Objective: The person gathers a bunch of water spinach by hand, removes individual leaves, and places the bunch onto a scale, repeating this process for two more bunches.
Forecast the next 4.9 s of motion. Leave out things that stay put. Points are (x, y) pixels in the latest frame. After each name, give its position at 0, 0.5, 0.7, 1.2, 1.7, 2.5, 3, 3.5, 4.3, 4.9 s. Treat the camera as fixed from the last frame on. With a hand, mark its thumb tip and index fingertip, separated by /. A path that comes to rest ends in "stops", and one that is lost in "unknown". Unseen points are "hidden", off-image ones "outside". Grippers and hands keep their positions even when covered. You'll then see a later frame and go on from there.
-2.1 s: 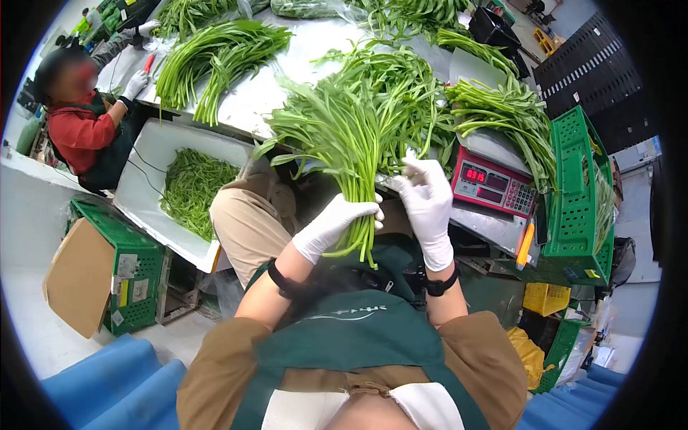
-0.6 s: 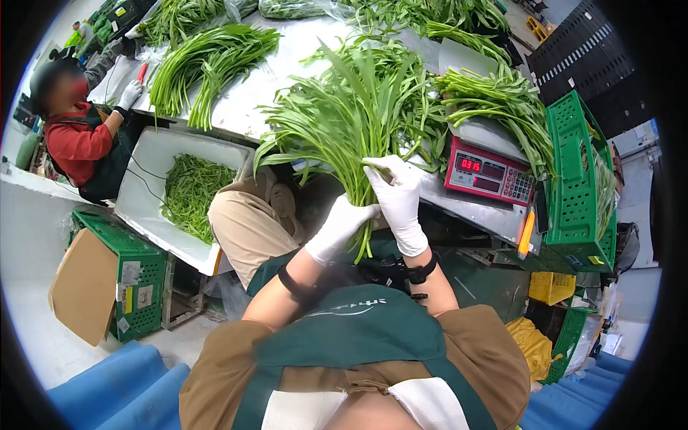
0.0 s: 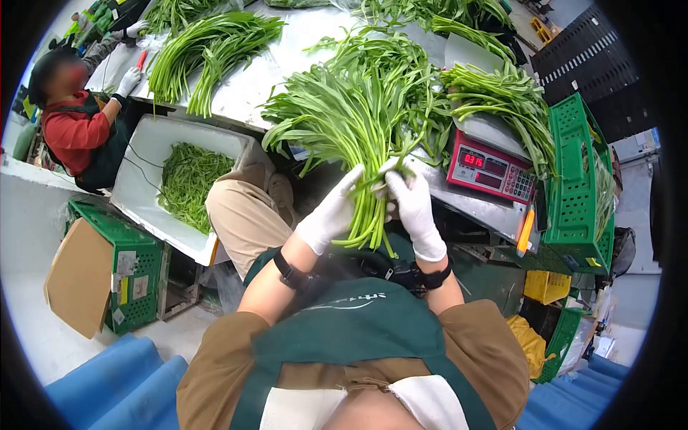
single water spinach stalk: (396, 163) (516, 222) (299, 211) hidden hidden hidden hidden hidden hidden hidden
left hand: (361, 168)/(389, 174) (367, 173)/(384, 179) (380, 187)/(387, 179) (372, 202)/(384, 183) (366, 201)/(384, 187) (349, 172)/(377, 176) (370, 181)/(383, 181) (363, 193)/(382, 184) (362, 180)/(382, 178) (377, 196)/(383, 182)
right hand: (387, 175)/(381, 175) (545, 197)/(539, 194) (368, 179)/(365, 145) (384, 186)/(384, 174) (377, 181)/(376, 151) (377, 203)/(380, 200) (373, 229)/(373, 224) (320, 233)/(310, 201) (363, 223)/(369, 206) (313, 212)/(300, 168)

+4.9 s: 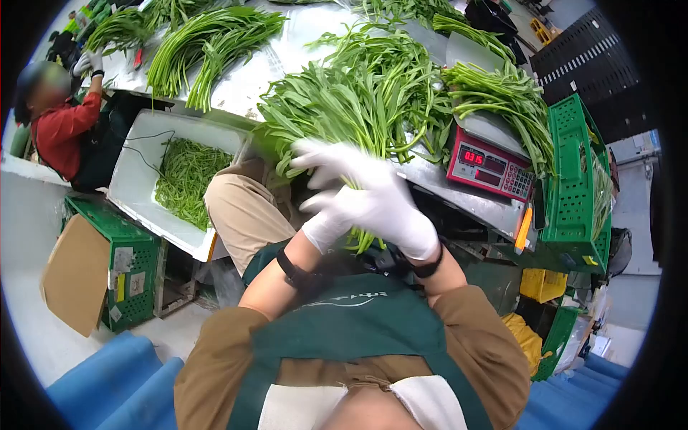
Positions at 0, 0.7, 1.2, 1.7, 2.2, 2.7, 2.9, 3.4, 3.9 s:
left hand: (378, 192)/(384, 178) (357, 206)/(372, 185) (361, 203)/(373, 190) (364, 193)/(380, 186) (377, 195)/(383, 182) (378, 195)/(380, 180) (351, 178)/(358, 162) (376, 198)/(379, 185) (380, 193)/(380, 187)
right hand: (318, 206)/(305, 161) (363, 178)/(365, 155) (368, 169)/(367, 161) (370, 186)/(369, 177) (378, 184)/(372, 177) (537, 137)/(539, 123) (340, 167)/(348, 135) (369, 152)/(368, 142) (374, 145)/(376, 135)

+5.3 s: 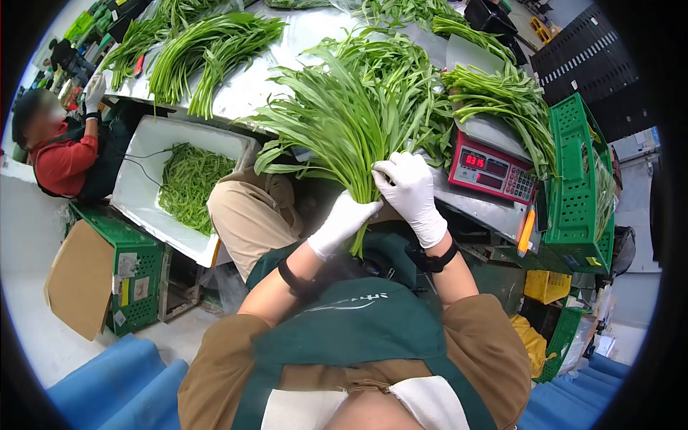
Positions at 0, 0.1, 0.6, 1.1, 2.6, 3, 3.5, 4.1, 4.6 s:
bunch of water spinach: (344, 145) (346, 143) (356, 139) (352, 135) (323, 232) (303, 238) (296, 224) (266, 206) (266, 217)
left hand: (383, 202)/(378, 199) (383, 204)/(379, 201) (375, 214)/(378, 204) (374, 212)/(374, 201) (278, 298)/(283, 274) (238, 283)/(244, 262) (207, 246)/(213, 223) (175, 203)/(185, 183) (191, 204)/(198, 188)
right hand: (378, 172)/(381, 169) (388, 164)/(387, 164) (314, 257)/(307, 249) (381, 205)/(375, 193) (347, 204)/(331, 185) (357, 212)/(342, 191) (361, 213)/(344, 189) (391, 211)/(383, 195) (363, 253)/(344, 235)

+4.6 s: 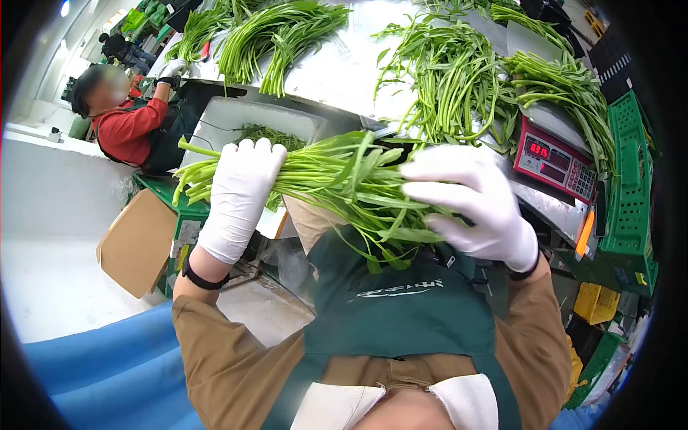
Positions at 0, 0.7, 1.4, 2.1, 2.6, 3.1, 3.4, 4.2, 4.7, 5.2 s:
bunch of water spinach: (335, 183) (342, 191) (345, 204) (346, 224) (361, 238) (365, 233) (353, 230) (369, 238) (357, 226) (374, 221)
left hand: (263, 165)/(271, 151) (291, 172)/(298, 160) (299, 178)/(305, 170) (280, 193)/(298, 169) (300, 187)/(314, 171) (299, 185)/(320, 163) (298, 187)/(315, 167) (307, 189)/(330, 168) (284, 182)/(303, 168) (291, 163)/(293, 155)
right hand: (428, 212)/(410, 185) (365, 212)/(361, 199) (366, 194)/(378, 195) (311, 150)/(298, 138) (343, 196)/(350, 191) (302, 113)/(277, 90) (347, 207)/(337, 199) (379, 204)/(381, 204) (325, 140)/(321, 130) (457, 165)/(424, 185)

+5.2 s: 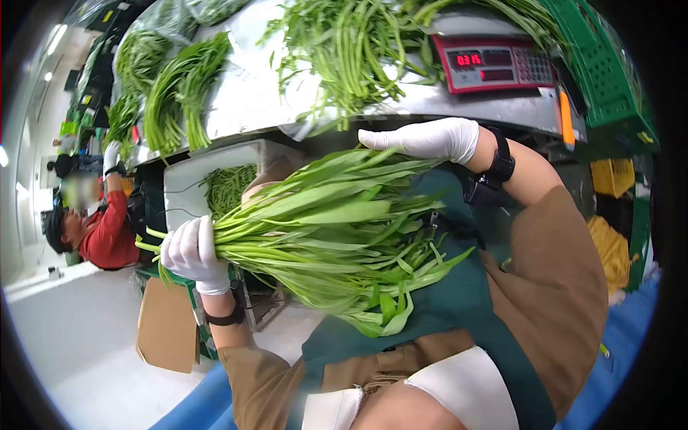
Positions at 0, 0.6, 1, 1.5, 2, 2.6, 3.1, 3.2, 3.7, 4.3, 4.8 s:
bunch of water spinach: (312, 231) (306, 213) (288, 214) (265, 207) (263, 212) (248, 227) (243, 224) (242, 223) (237, 242) (257, 241) (293, 214)
left hand: (214, 220)/(206, 216) (219, 188)/(207, 172) (212, 185)/(200, 168) (187, 195)/(170, 185) (190, 199)/(169, 189) (171, 208)/(145, 207) (171, 208)/(148, 205) (171, 209)/(148, 204) (172, 233)/(158, 227) (209, 204)/(204, 199) (199, 154)/(224, 132)
right hand: (354, 138)/(345, 169) (364, 175)/(346, 193) (366, 187)/(345, 207) (391, 164)/(387, 155) (341, 230)/(346, 218) (335, 193)/(326, 192) (312, 229)/(313, 207) (309, 217)/(312, 202) (196, 105)/(173, 63) (201, 240)/(204, 231) (237, 150)/(236, 159)

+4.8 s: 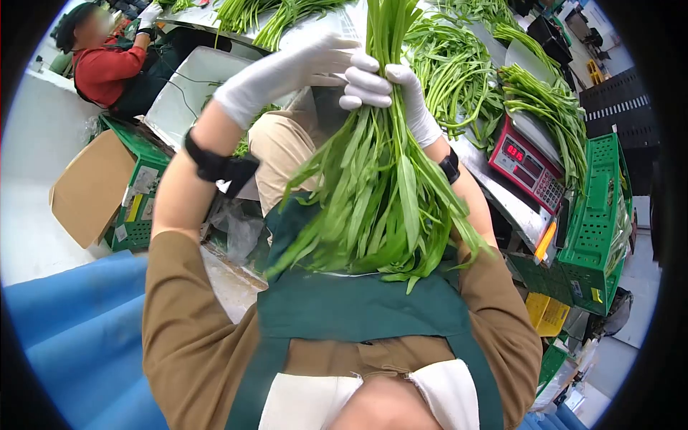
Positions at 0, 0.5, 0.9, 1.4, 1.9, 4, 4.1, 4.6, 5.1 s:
bunch of water spinach: (382, 145) (413, 154) (401, 97) (357, 96) (353, 108) (380, 122) (369, 110) (319, 55) (292, 75)
left hand: (340, 39)/(360, 47) (447, 67)/(444, 80) (395, 12)/(400, 23) (370, 25)/(371, 30) (374, 36)/(371, 31) (326, 46)/(345, 49) (305, 37)/(325, 40) (281, 71)/(280, 68) (263, 126)/(263, 125)
right hand: (396, 66)/(376, 70) (450, 78)/(419, 77) (442, 83)/(419, 80) (400, 133)/(387, 111) (386, 151)/(371, 133) (408, 24)/(402, 21) (453, 33)/(443, 31) (467, 176)/(457, 173) (481, 139)/(499, 109)

